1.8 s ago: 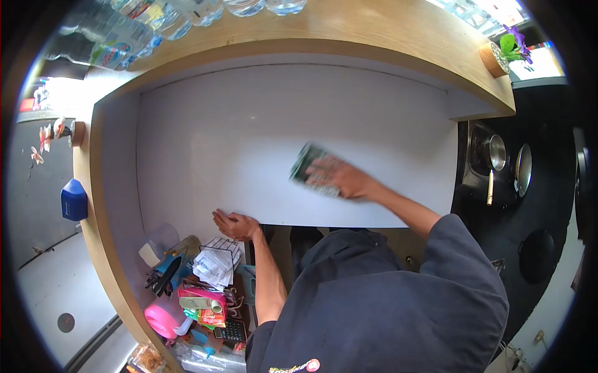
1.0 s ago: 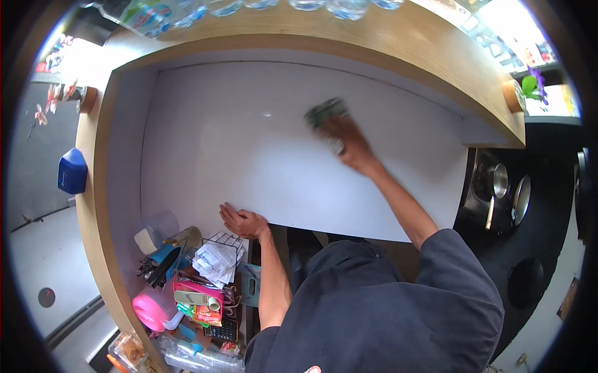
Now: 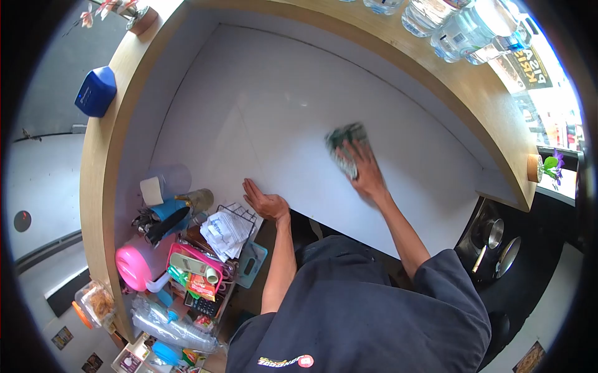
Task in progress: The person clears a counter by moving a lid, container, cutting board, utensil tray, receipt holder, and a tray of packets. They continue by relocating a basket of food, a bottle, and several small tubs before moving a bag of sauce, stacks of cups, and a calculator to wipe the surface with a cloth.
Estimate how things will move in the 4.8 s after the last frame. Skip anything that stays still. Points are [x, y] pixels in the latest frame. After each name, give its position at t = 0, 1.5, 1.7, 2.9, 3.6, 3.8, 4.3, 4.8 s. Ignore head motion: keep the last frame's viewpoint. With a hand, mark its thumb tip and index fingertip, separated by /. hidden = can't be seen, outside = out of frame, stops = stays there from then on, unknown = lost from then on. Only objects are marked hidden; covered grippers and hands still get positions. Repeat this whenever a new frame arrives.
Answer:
green checkered cloth: [349, 148] [288, 133] [308, 70] [252, 40] [204, 82] [223, 37] [190, 137] [185, 110]
left hand: [263, 196]/[248, 179] [250, 187]/[231, 177] stops
right hand: [346, 174]/[337, 150] [309, 153]/[279, 142] [307, 90]/[301, 68] [255, 52]/[249, 38] [217, 89]/[206, 84] [223, 48]/[218, 40] [198, 157]/[185, 149] [185, 129]/[180, 115]

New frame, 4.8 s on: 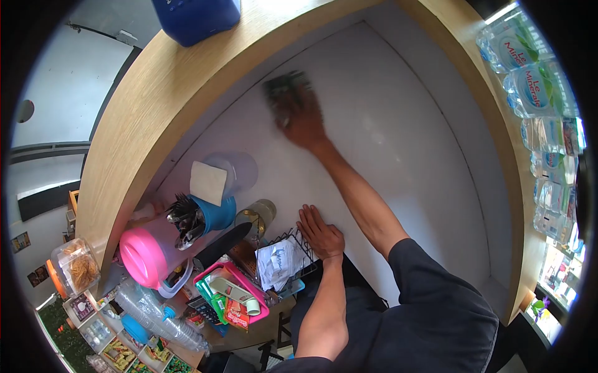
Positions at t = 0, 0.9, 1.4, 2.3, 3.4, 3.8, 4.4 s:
green checkered cloth: [289, 96] [295, 162] [396, 163] [408, 200] [428, 283] [455, 267] [481, 263]
left hand: [325, 225]/[312, 206] [323, 227]/[312, 210] [343, 264]/[337, 246] [321, 294]/[317, 284] unknown
right hand: [278, 120]/[279, 99] [297, 189]/[284, 170] [376, 178]/[384, 156] [383, 213]/[398, 193] [409, 284]/[428, 278] [439, 276]/[451, 267] [472, 256]/[485, 257]

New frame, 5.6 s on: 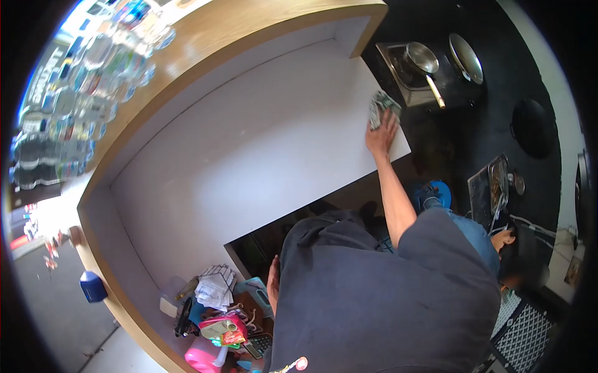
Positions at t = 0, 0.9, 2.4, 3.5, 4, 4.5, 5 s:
green checkered cloth: [384, 109] [336, 126] [218, 220] [197, 238] [200, 246] stops
right hand: [369, 121]/[380, 106] [331, 147]/[331, 127] [238, 225]/[217, 227] [211, 251]/[194, 244] [203, 279]/[200, 273] [221, 327]/[214, 320] [221, 329]/[214, 323]

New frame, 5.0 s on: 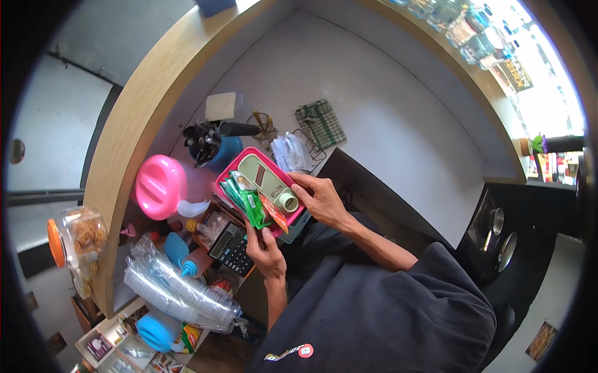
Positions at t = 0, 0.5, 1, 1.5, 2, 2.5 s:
pink tray with packets and grater: [263, 192] [386, 169] [477, 166] [480, 160] stops
left hand: [263, 230]/[248, 212] [383, 204]/[376, 174] [472, 171]/[473, 157] [475, 161]/[476, 152] stops
right hand: [294, 187]/[287, 175] [418, 183]/[414, 170] [487, 182]/[486, 177] [485, 174]/[486, 170] stops

